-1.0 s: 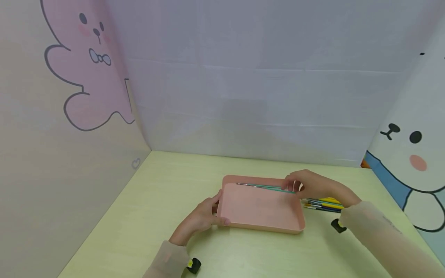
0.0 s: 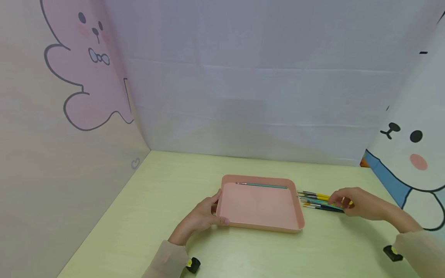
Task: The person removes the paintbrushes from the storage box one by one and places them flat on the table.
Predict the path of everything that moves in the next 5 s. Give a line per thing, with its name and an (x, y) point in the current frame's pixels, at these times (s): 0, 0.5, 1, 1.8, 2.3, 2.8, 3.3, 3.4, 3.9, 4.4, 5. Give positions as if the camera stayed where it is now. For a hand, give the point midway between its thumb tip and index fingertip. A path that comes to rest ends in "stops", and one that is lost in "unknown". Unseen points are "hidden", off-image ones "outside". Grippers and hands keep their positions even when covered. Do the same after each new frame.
thin teal paintbrush: (329, 205) (334, 212) (334, 212) (349, 217) stops
thin teal paintbrush: (262, 185) (262, 185) (262, 185) (262, 185) (262, 185) (262, 185) (262, 185) (262, 185) (261, 186) (262, 188) (263, 195)
right hand: (335, 209) (341, 214) (342, 215) (328, 202) (295, 189) (270, 188) (262, 190) (262, 190) (262, 195) stops

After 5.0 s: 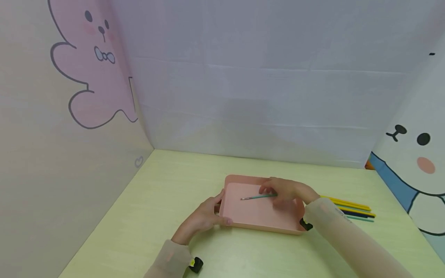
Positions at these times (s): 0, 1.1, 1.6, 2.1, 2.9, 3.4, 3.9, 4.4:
thin teal paintbrush: (266, 195) (269, 204) (271, 200) (281, 193) (322, 198) (339, 212) (340, 219) (341, 216)
right hand: (266, 199) (274, 203) (273, 200) (285, 194) (323, 200) (345, 214) (344, 220) (342, 217)

